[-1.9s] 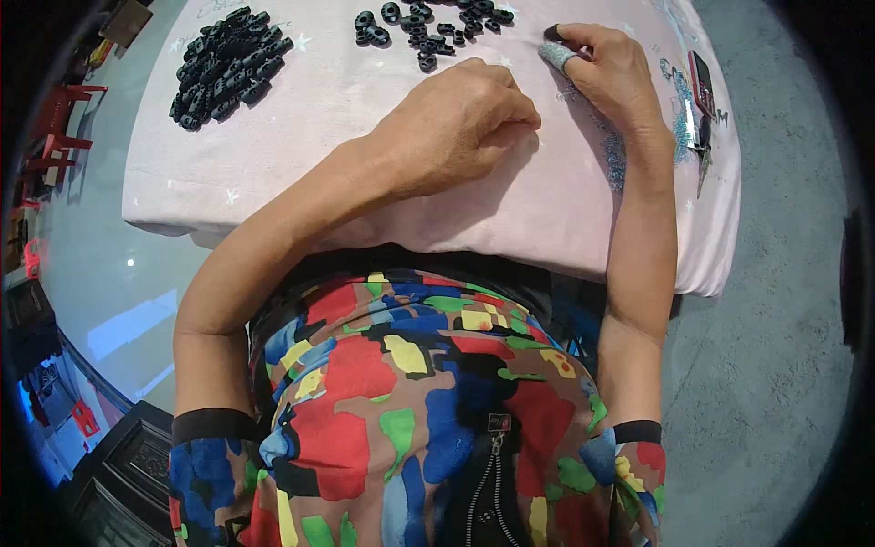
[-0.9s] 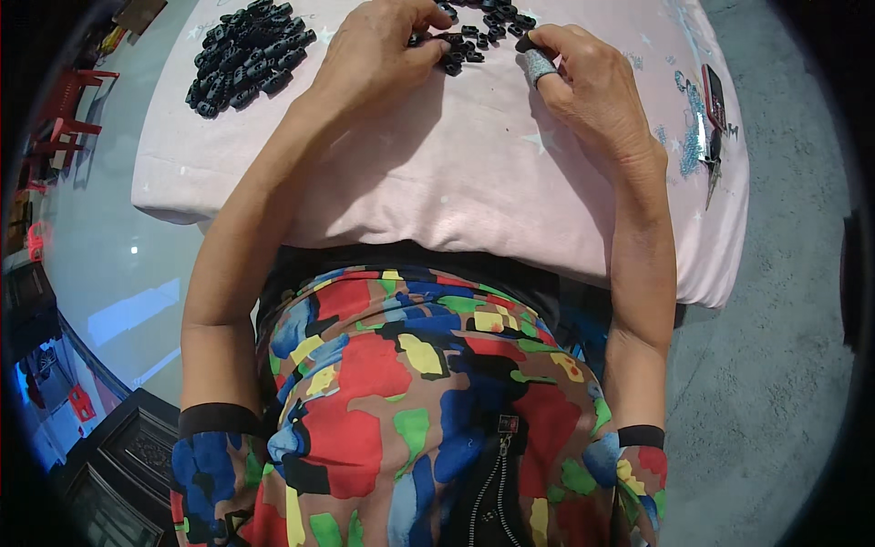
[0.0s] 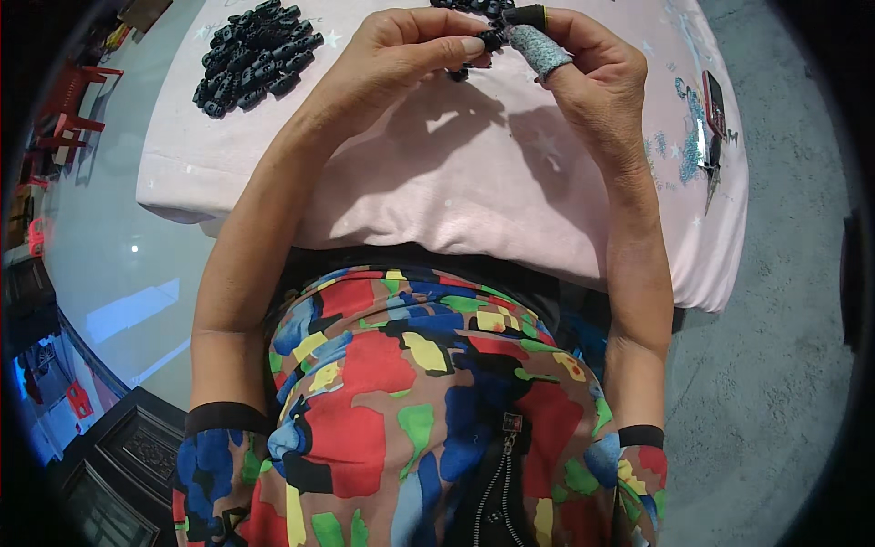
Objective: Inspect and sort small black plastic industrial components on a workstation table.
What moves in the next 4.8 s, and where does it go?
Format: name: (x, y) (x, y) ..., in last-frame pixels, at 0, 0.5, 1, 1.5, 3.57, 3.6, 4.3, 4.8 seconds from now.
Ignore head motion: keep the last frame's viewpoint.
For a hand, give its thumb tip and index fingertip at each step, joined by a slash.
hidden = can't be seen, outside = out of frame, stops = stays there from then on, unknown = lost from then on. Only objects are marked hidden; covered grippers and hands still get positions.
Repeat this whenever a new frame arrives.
black oval plastic housing: (491, 40) (494, 39) (469, 24) (470, 38) (483, 57) (484, 56) (477, 56) (475, 41)
left hand: (466, 46)/(479, 38) (470, 43)/(484, 34) (454, 21)/(472, 21) (455, 41)/(470, 33) (480, 57)/(491, 54) (482, 57)/(493, 55) (474, 62)/(486, 57) (474, 34)/(485, 38)
right hand: (526, 38)/(517, 23) (531, 50)/(517, 21) (503, 60)/(498, 38) (514, 80)/(504, 59) (527, 63)/(508, 41) (527, 64)/(508, 41) (502, 56)/(492, 55) (495, 47)/(482, 45)

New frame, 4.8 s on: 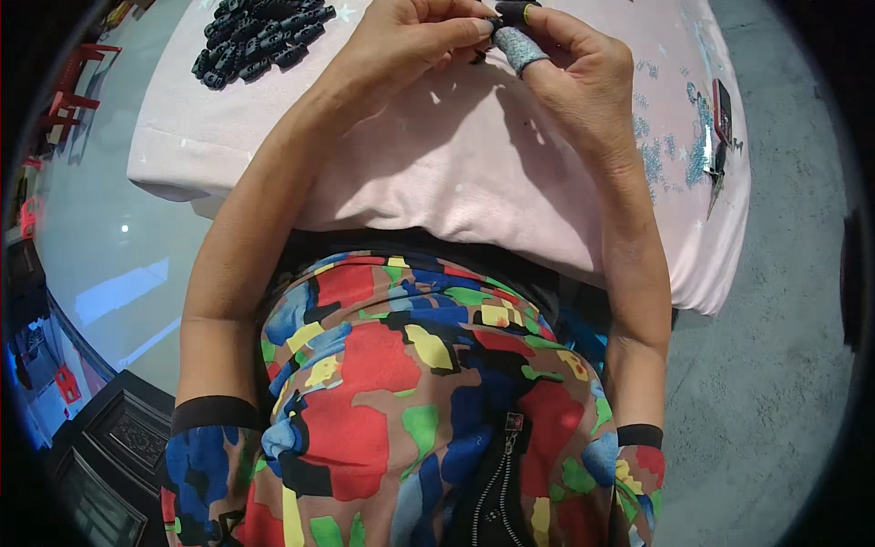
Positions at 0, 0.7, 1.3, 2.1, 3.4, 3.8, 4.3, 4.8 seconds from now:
black oval plastic housing: (495, 26) (500, 20) (509, 25) (509, 26) (448, 10) (280, 13) hidden hidden
left hand: (494, 18)/(505, 23) (486, 15)/(494, 26) (494, 15)/(499, 28) (503, 21)/(519, 36) (454, 12)/(458, 17) (298, 7)/outside (479, 27)/(506, 2) (594, 88)/(604, 78)
right hand: (516, 33)/(502, 30) (501, 46)/(509, 15) (503, 50)/(519, 18) (498, 36)/(514, 3) (495, 63)/(499, 33) (528, 48)/(509, 27) (609, 42)/(606, 28) (643, 45)/(647, 25)

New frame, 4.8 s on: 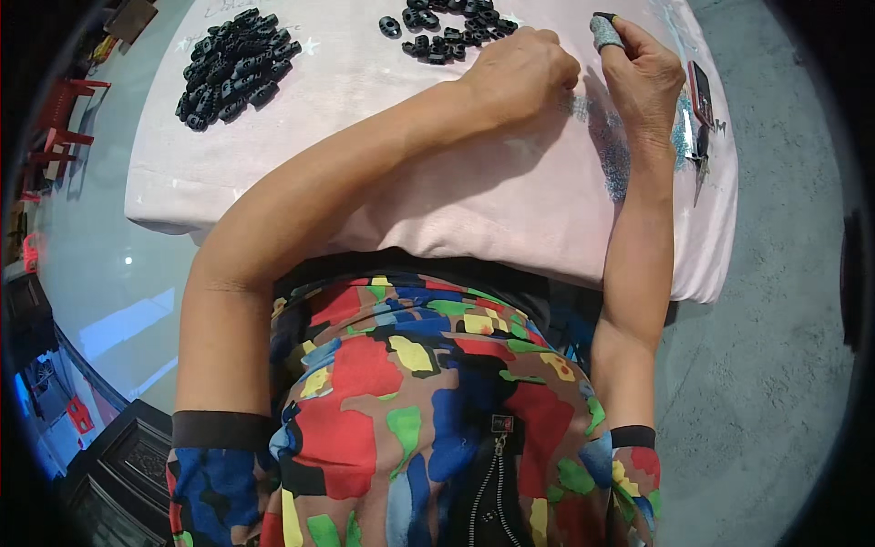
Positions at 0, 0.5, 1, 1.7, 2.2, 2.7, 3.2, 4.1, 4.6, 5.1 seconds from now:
black oval plastic housing: hidden hidden hidden hidden hidden hidden (483, 32) (452, 27) (463, 35) (476, 41)
tiny metal spring: hidden (563, 64) (547, 55) (534, 41) hidden hidden hidden hidden (478, 31) hidden
left hand: (561, 88)/(570, 76) (551, 63)/(551, 60) (541, 46)/(546, 51) outside/(503, 4) (450, 38)/(447, 28) (469, 12)/(473, 7) (477, 26)/(482, 23) (455, 26)/(485, 8) (449, 23)/(457, 29) (461, 39)/(473, 42)
right hand: (606, 37)/(608, 16) (585, 52)/(570, 35) (585, 64)/(567, 47) (561, 55)/(545, 39) (524, 59)/(511, 48) (537, 54)/(529, 44) (540, 55)/(529, 43) (515, 41)/(510, 35) (502, 39)/(493, 23) (494, 25)/(489, 5)

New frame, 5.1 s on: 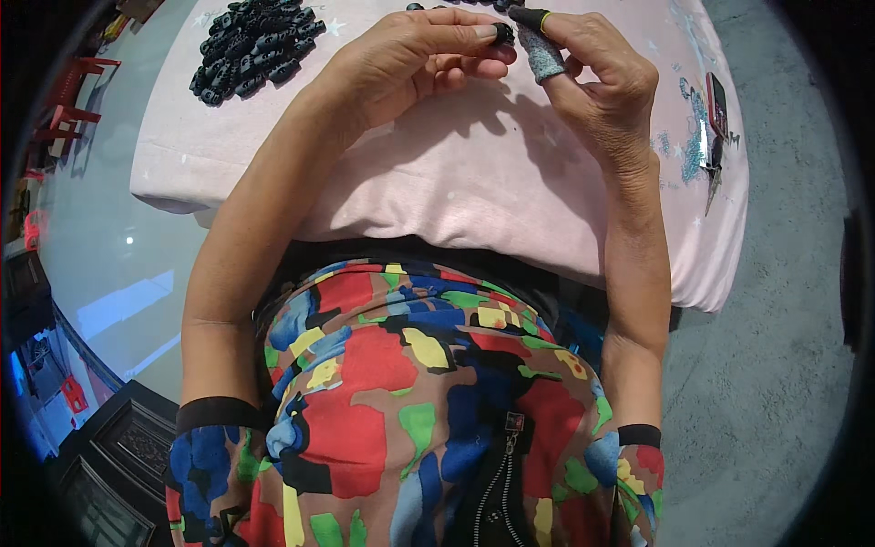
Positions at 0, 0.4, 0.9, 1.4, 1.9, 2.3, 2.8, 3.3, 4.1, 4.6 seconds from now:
black oval plastic housing: (502, 33) (502, 32) (452, 2) (476, 25) (483, 43) (485, 40) (490, 43) (493, 51) (489, 54) (491, 41)
small black plastic plunger: hidden hidden (492, 46) (511, 38) (495, 44) (507, 34) (506, 37) (505, 43) (497, 48) hidden
left hand: (487, 30)/(498, 34) (484, 31)/(494, 35) outside (463, 21)/(476, 23) (469, 41)/(486, 41) (466, 38)/(481, 36) (474, 43)/(484, 42) (479, 48)/(488, 47) (498, 51)/(503, 61) (496, 30)/(510, 38)
right hand: (523, 18)/outside (539, 47)/(521, 17) (515, 55)/(506, 31) (533, 53)/(511, 31) (515, 55)/(498, 36) (532, 45)/(517, 28) (540, 48)/(516, 25) (539, 54)/(517, 31) (510, 65)/(501, 44) (516, 43)/(501, 36)

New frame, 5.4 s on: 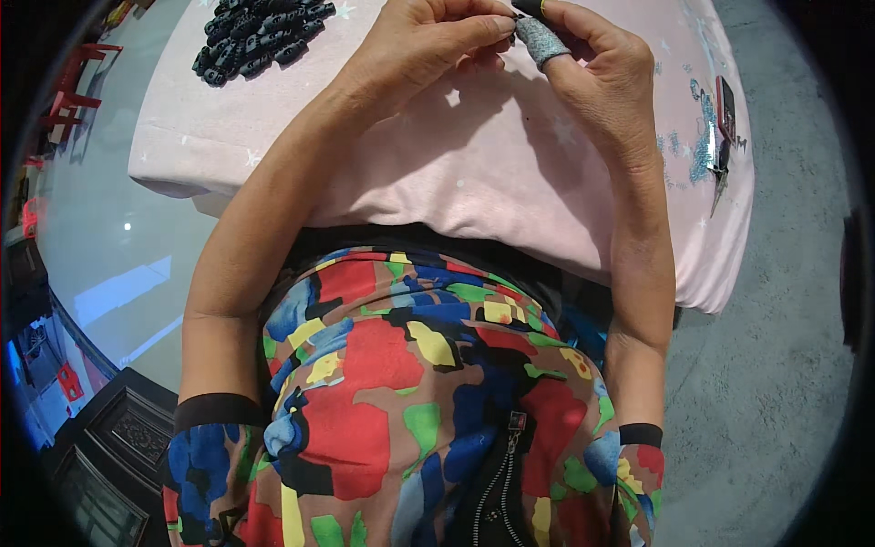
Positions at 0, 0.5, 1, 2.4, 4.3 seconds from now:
left hand: (517, 18)/(525, 24) (505, 13)/(510, 27) (505, 4)/(520, 28) (503, 4)/(523, 29) (621, 503)/(625, 490)
right hand: (539, 28)/(528, 15) (506, 44)/(514, 8) (531, 46)/(549, 5) (537, 40)/(549, 16) (636, 97)/(626, 86)

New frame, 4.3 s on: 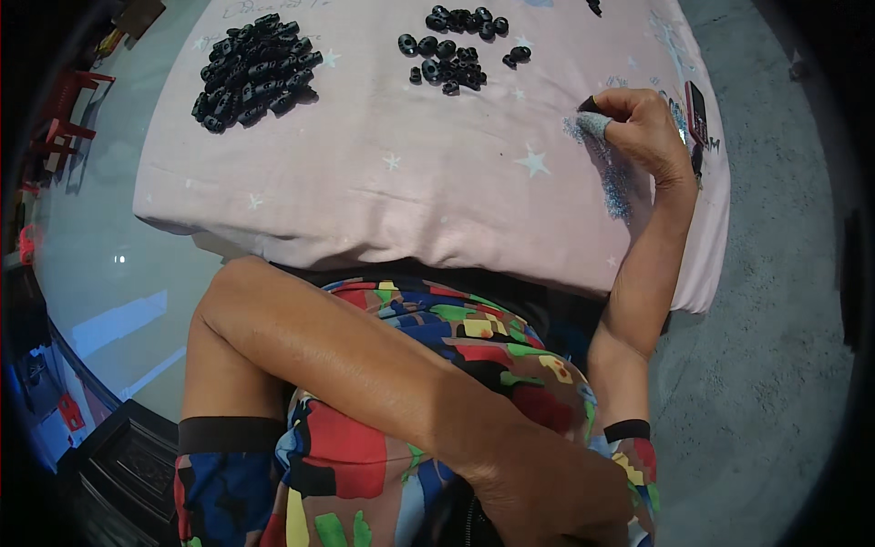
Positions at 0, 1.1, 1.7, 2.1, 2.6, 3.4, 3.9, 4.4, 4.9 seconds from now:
pile of tiny metal springs: (611, 181) (611, 181) (611, 181) (622, 189) (585, 158) (587, 146) (575, 149) stops
left hand: (614, 497)/(618, 485) (559, 428)/(555, 421) (574, 181)/(600, 141) (595, 193)/(622, 164) (524, 194)/(552, 157) (549, 193)/(587, 163) (533, 169)/(560, 143) (517, 178)/(560, 165) (542, 150)/(536, 138)
right hand: (603, 118)/(593, 108) (612, 109)/(607, 86) (619, 92)/(617, 79) (623, 96)/(619, 80) (612, 105)/(608, 92) (617, 103)/(614, 92) (609, 121)/(601, 104) (591, 114)/(586, 104) (587, 107)/(578, 100)

